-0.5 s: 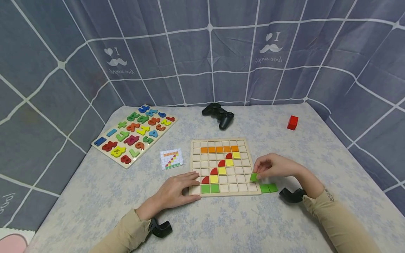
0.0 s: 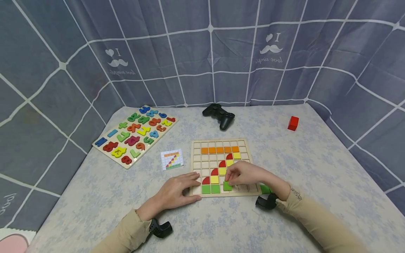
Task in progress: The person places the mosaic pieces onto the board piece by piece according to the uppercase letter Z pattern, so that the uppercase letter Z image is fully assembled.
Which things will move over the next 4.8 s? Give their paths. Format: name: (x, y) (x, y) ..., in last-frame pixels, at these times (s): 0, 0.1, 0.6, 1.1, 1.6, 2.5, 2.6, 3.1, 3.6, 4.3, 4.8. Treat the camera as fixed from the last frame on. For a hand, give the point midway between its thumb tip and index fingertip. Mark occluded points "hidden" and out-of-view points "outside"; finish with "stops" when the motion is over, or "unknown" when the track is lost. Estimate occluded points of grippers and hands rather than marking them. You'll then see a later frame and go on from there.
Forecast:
green square mosaic tile: (265, 189) (265, 189) (265, 189) (265, 189) (265, 189) (265, 188) (265, 188) (268, 184) (252, 184) (234, 188) (234, 188)
right hand: (226, 185) (224, 185) (230, 185) (251, 184) (260, 184) (264, 189) (264, 189) (266, 185) (251, 183) (232, 187) (248, 184)

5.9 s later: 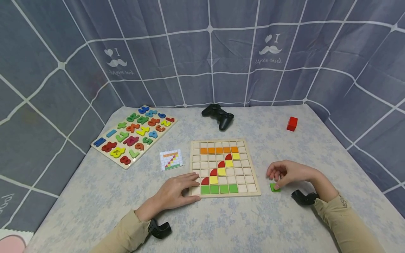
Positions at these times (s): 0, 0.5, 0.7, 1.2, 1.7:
green square mosaic tile: (275, 188) (274, 187) (272, 185) (267, 185) (244, 185)
right hand: (270, 183) (270, 186) (270, 186) (266, 187) (243, 184)

